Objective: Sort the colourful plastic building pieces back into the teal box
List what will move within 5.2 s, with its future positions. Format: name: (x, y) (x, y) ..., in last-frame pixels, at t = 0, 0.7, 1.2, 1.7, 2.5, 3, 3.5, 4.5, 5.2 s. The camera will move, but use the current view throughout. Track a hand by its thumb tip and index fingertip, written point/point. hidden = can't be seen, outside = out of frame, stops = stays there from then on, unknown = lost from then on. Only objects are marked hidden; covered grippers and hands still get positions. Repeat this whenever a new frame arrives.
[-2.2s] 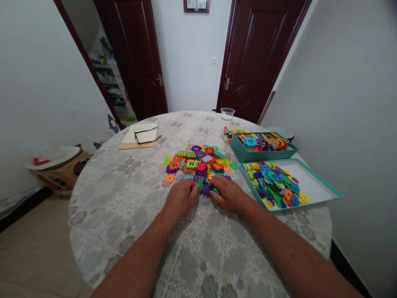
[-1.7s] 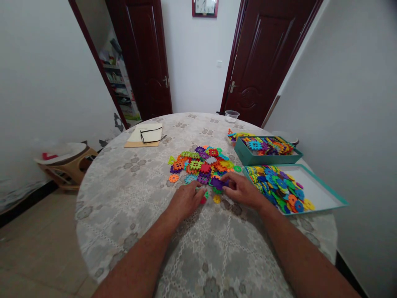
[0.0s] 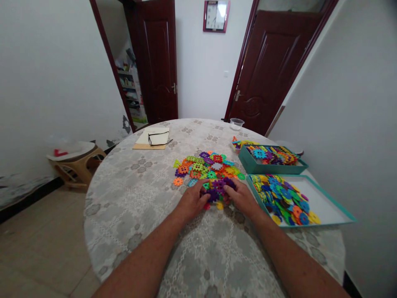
bunch of purple plastic pieces: (218, 189) (222, 190) (219, 191) (219, 191) (219, 191) (222, 191) (218, 199) (220, 203) (218, 196)
left hand: (208, 196)/(211, 182) (210, 197)/(211, 195) (211, 195)/(211, 193) (216, 196)/(212, 196) (215, 190)/(213, 191) (216, 191)/(217, 188) (212, 192)/(212, 188) (205, 191)/(205, 181) (218, 198)/(217, 191)
right hand: (223, 186)/(224, 188) (226, 183)/(227, 185) (222, 190)/(223, 189) (219, 192)/(219, 188) (218, 188)/(217, 192) (217, 191)/(216, 188) (217, 190)/(215, 190) (225, 206)/(213, 190) (220, 192)/(216, 187)

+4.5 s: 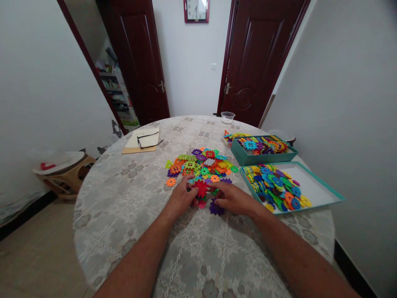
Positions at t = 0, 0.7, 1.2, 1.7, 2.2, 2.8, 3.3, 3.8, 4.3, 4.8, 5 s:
bunch of purple plastic pieces: (212, 199) (209, 192) (228, 179) (275, 146) (273, 150) stops
bunch of blue, yellow, orange and purple pieces: hidden hidden hidden hidden hidden (227, 185) (220, 165) (214, 166) (207, 179) (213, 183) (213, 183)
grey square plastic piece: (209, 162) (209, 162) (209, 162) (209, 162) (209, 162) (209, 162) (209, 162) (209, 162) (197, 174) (198, 175) hidden
left hand: (198, 189)/(197, 179) (210, 195)/(210, 187) (205, 189)/(205, 185) (199, 186)/(200, 184) (195, 187)/(197, 182) (201, 196)/(203, 192) (203, 194)/(206, 188) (202, 198)/(205, 186) (202, 200)/(206, 188) (203, 199)/(207, 190) (207, 197)/(209, 187)
right hand: (218, 202)/(206, 187) (211, 188)/(208, 184) (229, 178)/(224, 167) (279, 147)/(269, 139) (234, 184)/(229, 179) (227, 185)/(225, 184) (224, 158)/(223, 163) (217, 159)/(219, 163) (210, 174)/(212, 178) (218, 175)/(217, 182) (217, 180)/(217, 184)

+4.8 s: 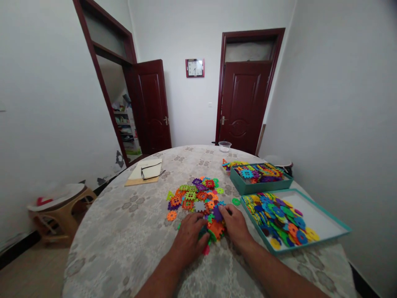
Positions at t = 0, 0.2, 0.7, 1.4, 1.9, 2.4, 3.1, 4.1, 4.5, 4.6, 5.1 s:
bunch of blue, yellow, orange and purple pieces: (216, 215) (216, 215) (215, 215) (214, 217) (209, 220) (208, 218) (209, 219) (209, 224) (208, 224) (208, 223) (210, 221)
left hand: (206, 235)/(209, 224) (210, 232)/(211, 219) (215, 223)/(213, 213) (207, 223)/(207, 208) (205, 219)/(204, 212) (211, 225)/(209, 210) (209, 224)/(206, 209) (203, 221)/(202, 209) (200, 218)/(199, 208) (200, 218)/(199, 208) (203, 218)/(203, 209)
right hand: (220, 206)/(220, 214) (219, 212)/(219, 216) (216, 221)/(213, 219) (222, 215)/(215, 204) (222, 215)/(216, 206) (216, 224)/(209, 221) (219, 228)/(216, 230) (224, 221)/(218, 216) (219, 235)/(213, 218) (219, 231)/(214, 215) (217, 227)/(215, 210)

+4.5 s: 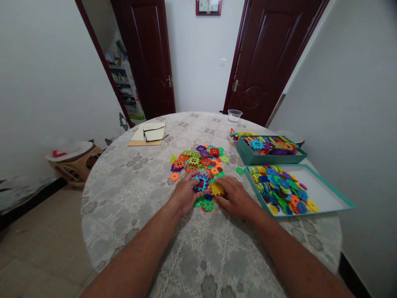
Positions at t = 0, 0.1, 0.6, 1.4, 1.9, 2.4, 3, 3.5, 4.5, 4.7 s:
bunch of blue, yellow, orange and purple pieces: (209, 187) (210, 186) (212, 185) (212, 187) (211, 186) (220, 188) (266, 146) (270, 149) stops
lime green plastic gear pieces: hidden hidden hidden hidden hidden hidden (233, 188) (233, 188) (227, 182) (217, 172)
left hand: (201, 181)/(201, 172) (201, 181)/(201, 173) (204, 181)/(204, 174) (208, 188)/(207, 172) (211, 187)/(211, 173) (218, 195)/(219, 176) (205, 183)/(208, 177) (205, 184)/(209, 179) (196, 184)/(197, 178) (198, 187)/(199, 182)
right hand: (219, 197)/(214, 183) (219, 194)/(216, 180) (218, 190)/(217, 175) (216, 193)/(215, 176) (209, 195)/(208, 179) (222, 196)/(218, 188) (272, 148)/(268, 144) (276, 151)/(269, 148) (231, 184)/(226, 180) (221, 171)/(218, 171)

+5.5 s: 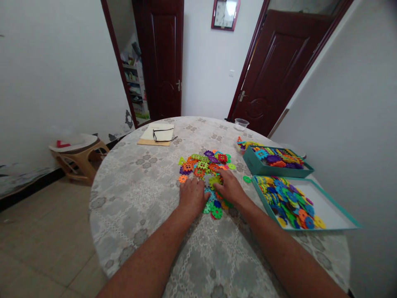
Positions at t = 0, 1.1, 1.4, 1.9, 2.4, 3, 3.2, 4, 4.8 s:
lime green plastic gear pieces: (215, 180) (222, 184) (223, 183) (228, 178) (292, 151) (284, 156) stops
grey square plastic piece: (207, 180) (214, 182) (214, 181) hidden hidden hidden hidden hidden hidden
purple square plastic piece: hidden hidden hidden hidden hidden hidden hidden (212, 192) (206, 177)
left hand: (209, 195)/(203, 189) (211, 179)/(211, 177) (213, 177)/(213, 177) (215, 177)/(211, 177) (203, 174)/(202, 172) (192, 177)/(186, 167) (196, 183)/(191, 172) (210, 197)/(211, 193) (203, 176)/(203, 181)
right hand: (217, 183)/(214, 172) (220, 185)/(218, 180) (220, 183)/(216, 176) (225, 180)/(221, 170) (291, 151)/(295, 146) (247, 179)/(243, 174) (224, 194)/(218, 184) (221, 191)/(220, 179) (229, 179)/(227, 183)

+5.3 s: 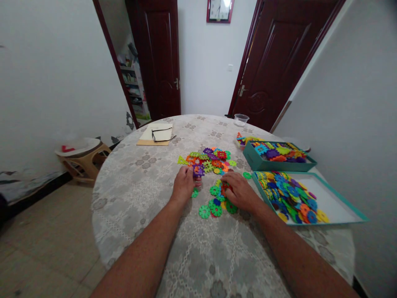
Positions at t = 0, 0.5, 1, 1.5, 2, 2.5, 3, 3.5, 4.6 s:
purple square plastic piece: (198, 171) (190, 174) (201, 182) (203, 184) (203, 182) (206, 183) hidden hidden hidden
bunch of red and green plastic pieces: (225, 185) (223, 182) (224, 181) (224, 182) (224, 183) (219, 183) (219, 183) (255, 148) (283, 157)
left hand: (194, 166)/(195, 171) (189, 166)/(189, 168) (204, 174)/(203, 176) (206, 178)/(205, 177) (206, 179)/(205, 175) (211, 181)/(210, 177) (214, 188)/(214, 175) (191, 175)/(183, 167) (215, 184)/(219, 175)
right hand: (227, 190)/(219, 183) (221, 184)/(222, 180) (223, 184)/(220, 176) (221, 189)/(219, 175) (224, 191)/(219, 175) (216, 189)/(216, 175) (218, 186)/(214, 180) (255, 149)/(256, 149) (216, 196)/(218, 179)

